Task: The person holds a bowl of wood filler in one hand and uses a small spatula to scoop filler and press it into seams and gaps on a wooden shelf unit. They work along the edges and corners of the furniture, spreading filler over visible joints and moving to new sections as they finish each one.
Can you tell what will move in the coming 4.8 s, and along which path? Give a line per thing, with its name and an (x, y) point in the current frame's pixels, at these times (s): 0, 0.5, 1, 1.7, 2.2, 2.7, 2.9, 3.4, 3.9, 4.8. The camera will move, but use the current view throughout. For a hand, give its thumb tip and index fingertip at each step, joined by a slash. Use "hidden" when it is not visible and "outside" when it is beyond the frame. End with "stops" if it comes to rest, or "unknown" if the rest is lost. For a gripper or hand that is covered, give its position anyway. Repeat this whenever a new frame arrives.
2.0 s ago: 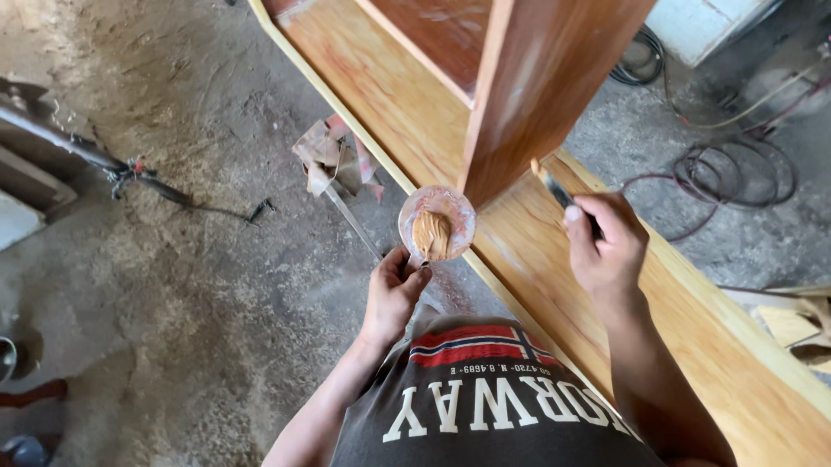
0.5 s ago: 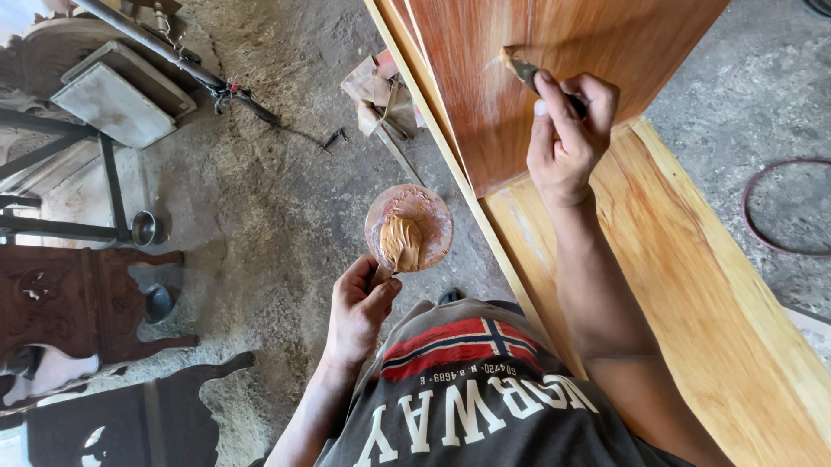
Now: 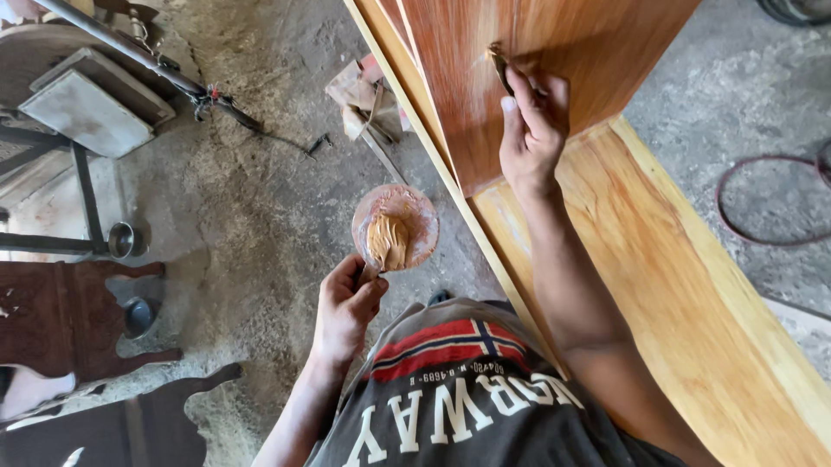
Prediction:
small round bowl of wood filler: (396, 228) (406, 214) (392, 207) (396, 208) (404, 209) (417, 210) stops
small metal spatula: (504, 74) (513, 67) (507, 70) (555, 77) (593, 14) (590, 24) (588, 21) (601, 15) (609, 9) (576, 23)
left hand: (383, 281)/(385, 268) (390, 266)/(392, 253) (381, 259)/(383, 247) (384, 259)/(385, 250) (393, 257)/(390, 246) (403, 257)/(402, 247) stops
right hand: (517, 99)/(516, 74) (516, 99)/(519, 77) (513, 100)/(514, 78) (556, 96)/(552, 86) (582, 46)/(604, 19) (584, 50)/(594, 24) (587, 51)/(601, 22) (593, 48)/(600, 22) (593, 48)/(604, 22) (584, 48)/(592, 22)

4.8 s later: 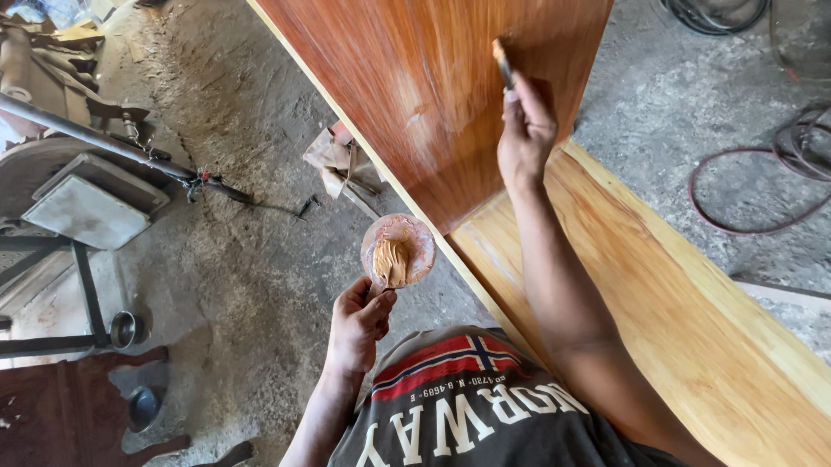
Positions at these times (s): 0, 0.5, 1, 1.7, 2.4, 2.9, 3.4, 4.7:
small round bowl of wood filler: (397, 252) (397, 255) (397, 255) (398, 253) (396, 245) (392, 230) (395, 239) (360, 234)
small metal spatula: (505, 71) (616, 7) outside outside (550, 49) (561, 204) (536, 240) (500, 240)
left hand: (391, 295)/(391, 289) (388, 294)/(387, 295) (388, 293)/(386, 297) (388, 296)/(387, 295) (389, 285)/(389, 285) (384, 265)/(387, 263) (383, 267)/(387, 269) (357, 281)/(367, 282)
right hand: (517, 90)/(518, 69) (606, 38)/(615, 13) (603, 22)/outside (599, 20)/outside (555, 68)/(552, 54) (566, 215)/(564, 205) (545, 255)/(545, 240) (510, 256)/(509, 240)

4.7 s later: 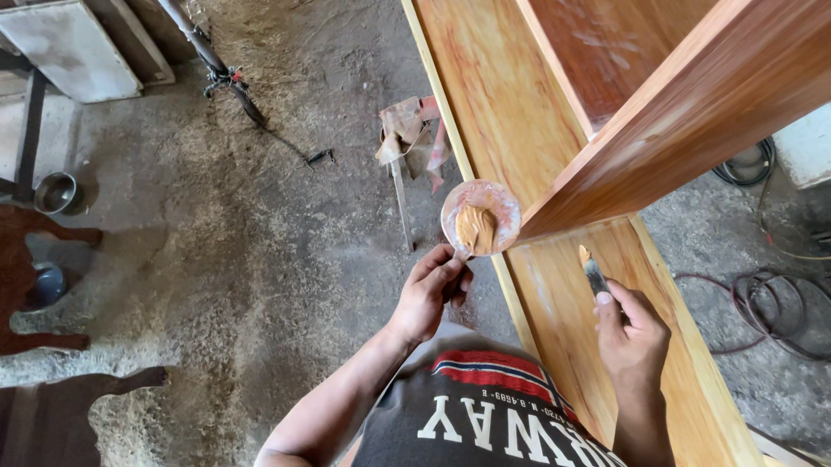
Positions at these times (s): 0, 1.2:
small round bowl of wood filler: (480, 218) (520, 230)
small metal spatula: (596, 279) (536, 265)
left hand: (456, 260)/(463, 266) (488, 275)/(494, 267)
right hand: (602, 297)/(605, 282) (571, 293)/(555, 268)

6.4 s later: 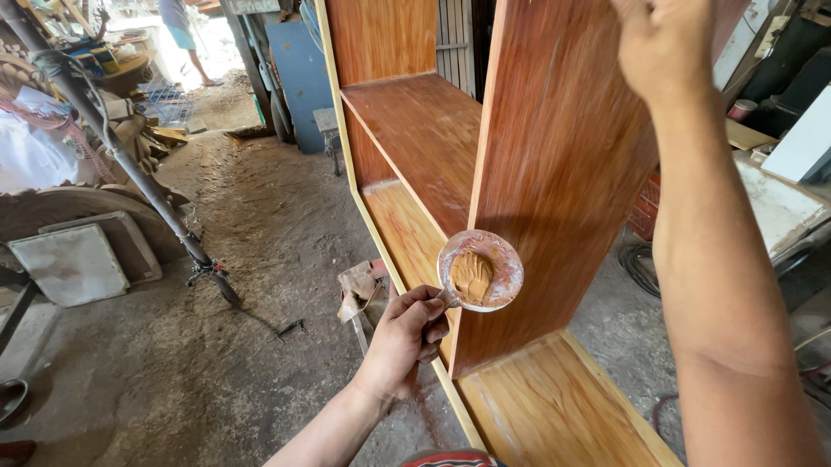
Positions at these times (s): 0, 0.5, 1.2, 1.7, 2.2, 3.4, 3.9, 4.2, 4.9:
small round bowl of wood filler: (480, 270) (483, 275) (474, 267) (475, 271) (464, 273) (476, 271) stops
small metal spatula: hidden (551, 10) hidden hidden hidden hidden outside outside outside
left hand: (437, 302)/(446, 305) (438, 306)/(445, 308) (428, 300)/(435, 302) (426, 307)/(432, 307) (418, 309)/(426, 309) (432, 304)/(440, 306) (430, 298)/(437, 301) stops
right hand: outside/(616, 15) (606, 3)/(601, 16) unknown

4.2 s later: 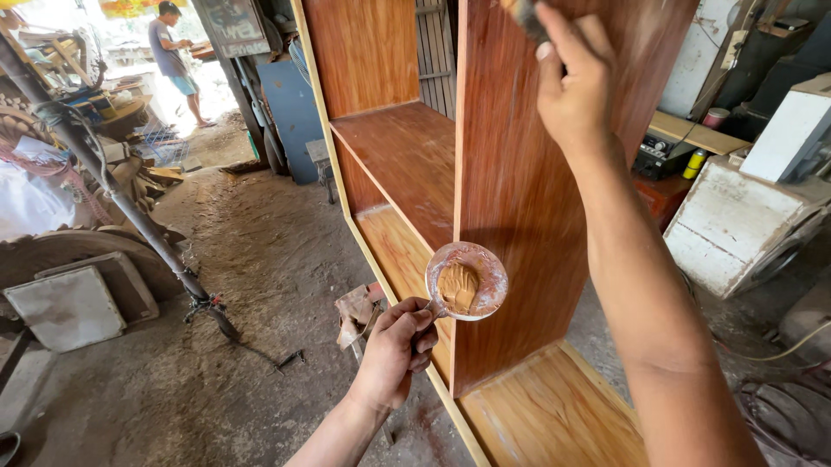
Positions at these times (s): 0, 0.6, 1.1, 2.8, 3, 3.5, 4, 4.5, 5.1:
small round bowl of wood filler: (466, 280) (464, 281) (466, 283) (451, 276) (437, 281) (430, 279) (441, 276) stops
small metal spatula: (528, 19) (573, 9) (611, 0) hidden hidden (539, 29) (546, 22) (508, 14) (513, 14)
left hand: (425, 314)/(432, 316) (421, 314)/(427, 316) (424, 315)/(431, 317) (404, 316)/(411, 315) (391, 320)/(399, 318) (386, 320)/(393, 316) (398, 316)/(404, 318) (407, 314)/(415, 315) (404, 314)/(411, 315)
right hand: (558, 41)/(548, 4) outside (621, 19)/outside (605, 15)/(594, 22) (618, 35)/(606, 17) (523, 46)/(526, 7) (535, 36)/outside (526, 43)/outside (531, 45)/outside

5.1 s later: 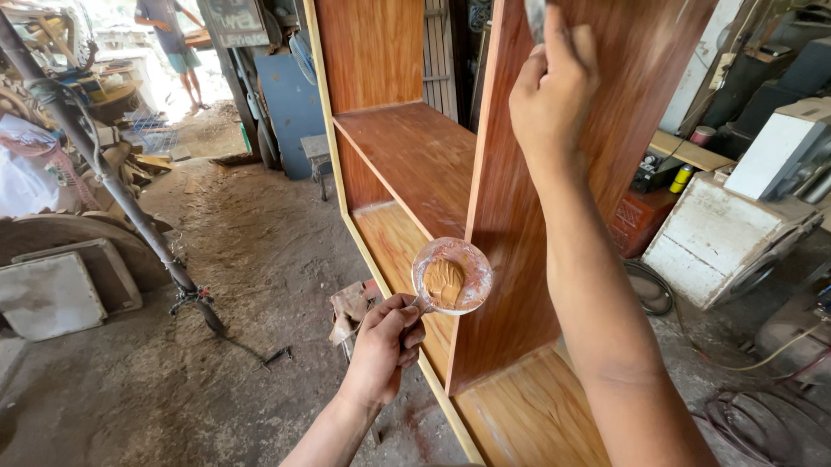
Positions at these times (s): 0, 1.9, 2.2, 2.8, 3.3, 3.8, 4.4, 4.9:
small round bowl of wood filler: (452, 276) (456, 284) (450, 294) (420, 310) (434, 318) (456, 314) (482, 250) (479, 265)
small metal spatula: (535, 19) hidden hidden (467, 321) (469, 346) (504, 346) (627, 41) hidden
left hand: (412, 309)/(419, 311) (417, 321)/(425, 321) (418, 330)/(428, 333) (403, 355)/(411, 357) (416, 359)/(425, 360) (432, 348)/(444, 357) (443, 295)/(454, 296) (441, 305)/(449, 306)
right hand: (551, 51)/outside (582, 66)/(572, 58) (559, 43)/(556, 41) (498, 333)/(482, 315) (499, 348)/(482, 336) (521, 342)/(514, 332) (652, 74)/(643, 44) unknown

